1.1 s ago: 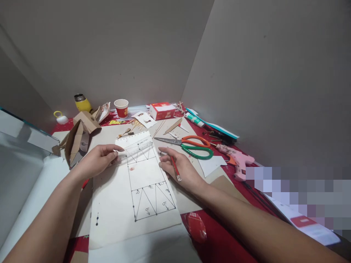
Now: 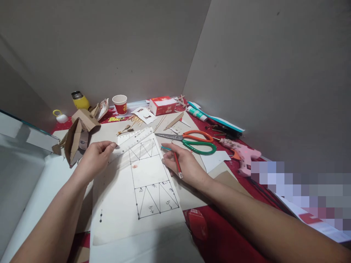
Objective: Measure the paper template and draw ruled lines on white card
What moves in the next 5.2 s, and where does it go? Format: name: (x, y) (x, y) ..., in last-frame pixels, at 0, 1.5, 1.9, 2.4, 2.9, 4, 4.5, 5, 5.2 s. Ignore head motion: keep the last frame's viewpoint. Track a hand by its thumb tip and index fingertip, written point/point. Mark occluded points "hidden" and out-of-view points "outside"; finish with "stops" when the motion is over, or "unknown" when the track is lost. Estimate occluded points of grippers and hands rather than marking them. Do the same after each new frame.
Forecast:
clear plastic ruler: (133, 140) (124, 172) (135, 182) (135, 177) (142, 180) (144, 155) (144, 155) (119, 138) (119, 148)
red pencil: (177, 164) (180, 158) (179, 159) (179, 160) (179, 160) (180, 159) (180, 157) (243, 96) (230, 101)
paper template with triangle drawings: (137, 187) (143, 174) (143, 175) (142, 175) (142, 176) (141, 179) (141, 178) (191, 103) (194, 110)
left hand: (118, 145)/(118, 152) (129, 172)/(119, 163) (136, 180)/(128, 178) (138, 177)/(129, 175) (142, 176)/(140, 176) (129, 153)/(132, 153) (128, 153)/(132, 152) (104, 142)/(106, 140) (104, 147)/(104, 149)
right hand: (163, 160)/(160, 148) (167, 155)/(162, 143) (167, 155)/(163, 145) (167, 155)/(162, 145) (166, 157)/(162, 147) (169, 156)/(164, 145) (167, 155)/(164, 145) (221, 99)/(222, 88) (222, 104)/(221, 94)

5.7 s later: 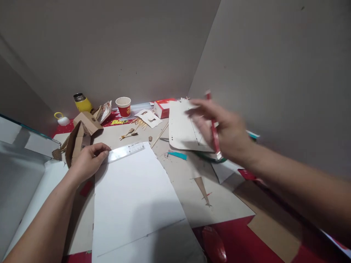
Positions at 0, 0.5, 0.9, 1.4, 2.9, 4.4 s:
red pencil: (213, 127) (170, 187) (170, 188) (170, 189) (171, 188) (172, 142)
left hand: (110, 152)/(110, 155) (107, 151)/(107, 152) (112, 154)/(111, 157) (117, 153)/(115, 155) (132, 173)/(123, 155) (125, 171)/(125, 154)
right hand: (193, 121)/(186, 109) (158, 187)/(148, 179) (159, 187)/(148, 179) (158, 186)/(148, 178) (159, 186)/(149, 179) (159, 129)/(149, 138)

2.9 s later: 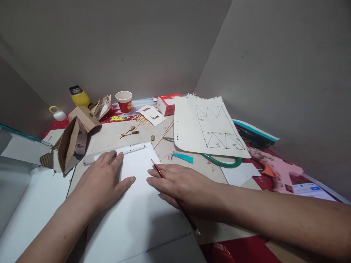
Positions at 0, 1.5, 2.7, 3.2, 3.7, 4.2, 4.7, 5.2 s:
clear plastic ruler: (116, 153) (126, 149) (124, 151) (118, 154) (116, 156) (125, 150) (127, 150) (118, 154)
red pencil: (174, 196) (177, 143) (164, 174) (145, 147) (141, 148) (176, 123) (173, 124) (144, 148)
left hand: (131, 176)/(121, 155) (123, 174)/(124, 154) (114, 155)/(117, 150) stops
right hand: (161, 193)/(149, 184) (162, 128)/(150, 138) (142, 165)/(135, 156) (119, 154)/(118, 156) (119, 156)/(122, 156) (148, 114)/(150, 116) (148, 115)/(150, 117) (122, 157)/(122, 157)

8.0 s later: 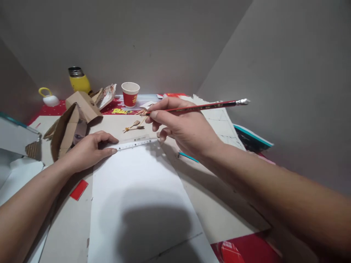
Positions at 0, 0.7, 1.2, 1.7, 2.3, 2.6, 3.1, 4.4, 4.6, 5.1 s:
clear plastic ruler: (132, 144) (134, 143) (135, 143) (135, 142) (134, 143) (134, 143) (135, 143) (96, 91) (84, 85) (40, 65)
red pencil: (195, 108) (193, 136) (186, 138) (185, 139) (184, 137) (184, 137) (184, 137) (140, 158) (133, 161) (156, 133)
white card sheet: (144, 205) (144, 205) (144, 205) (144, 205) (144, 205) (144, 205) (144, 205) (139, 227) (138, 231) (154, 254)
left hand: (119, 150)/(119, 144) (122, 148)/(120, 143) (123, 148)/(120, 142) (121, 148)/(119, 142) (121, 148)/(118, 142) (121, 148)/(119, 142) (121, 149)/(119, 142) (99, 95)/(90, 91) (90, 92)/(77, 90) (55, 83)/(34, 85)
right hand: (151, 118)/(150, 116) (165, 142)/(167, 141) (162, 144)/(161, 144) stops

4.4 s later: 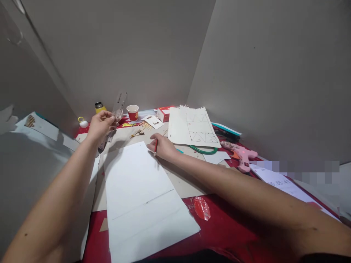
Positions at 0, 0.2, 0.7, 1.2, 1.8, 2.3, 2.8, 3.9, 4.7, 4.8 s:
clear plastic ruler: (115, 117) (111, 116) (102, 114) (103, 96) (128, 139) (129, 157) (127, 167) (141, 140) (142, 134) (142, 133)
red pencil: (142, 152) (138, 154) (145, 133) (173, 144) (208, 159) (191, 142) (172, 154) (187, 125) (222, 148) (240, 156)
white card sheet: (144, 192) (144, 195) (147, 190) (164, 130) (162, 161) (166, 159) (150, 169) (157, 171) stops
left hand: (117, 118)/(113, 117) (113, 118)/(108, 118) (106, 118)/(99, 119) (106, 106)/(101, 105) (130, 140)/(123, 138) (133, 155)/(125, 156) (128, 166)/(124, 169) (136, 140)/(135, 138) (138, 134)/(136, 132) (139, 133)/(137, 130)

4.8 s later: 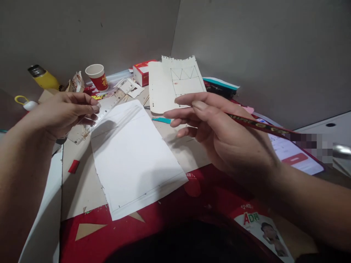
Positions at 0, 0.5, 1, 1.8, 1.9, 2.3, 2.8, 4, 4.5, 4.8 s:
clear plastic ruler: (105, 110) (104, 116) (84, 115) (104, 168) (101, 173) (100, 196) (109, 193) (104, 124) (122, 121) (113, 117)
red pencil: (258, 126) (227, 186) (242, 195) (221, 183) (214, 180) (205, 182) (206, 184) (196, 125) (181, 104) (168, 118)
left hand: (99, 111)/(96, 107) (100, 118)/(95, 115) (84, 118)/(77, 102) (101, 167)/(92, 141) (97, 174)/(90, 149) (97, 193)/(91, 167) (106, 190)/(99, 165) (90, 131)/(98, 127) (115, 120)/(112, 125) (106, 113)/(103, 120)
right hand: (192, 101)/(175, 103) (191, 167)/(183, 156) (200, 170)/(190, 158) (191, 169)/(181, 151) (188, 168)/(179, 150) (183, 171)/(173, 154) (179, 172)/(170, 156) (162, 116)/(155, 111) (155, 96)/(151, 94) (154, 116)/(151, 111)

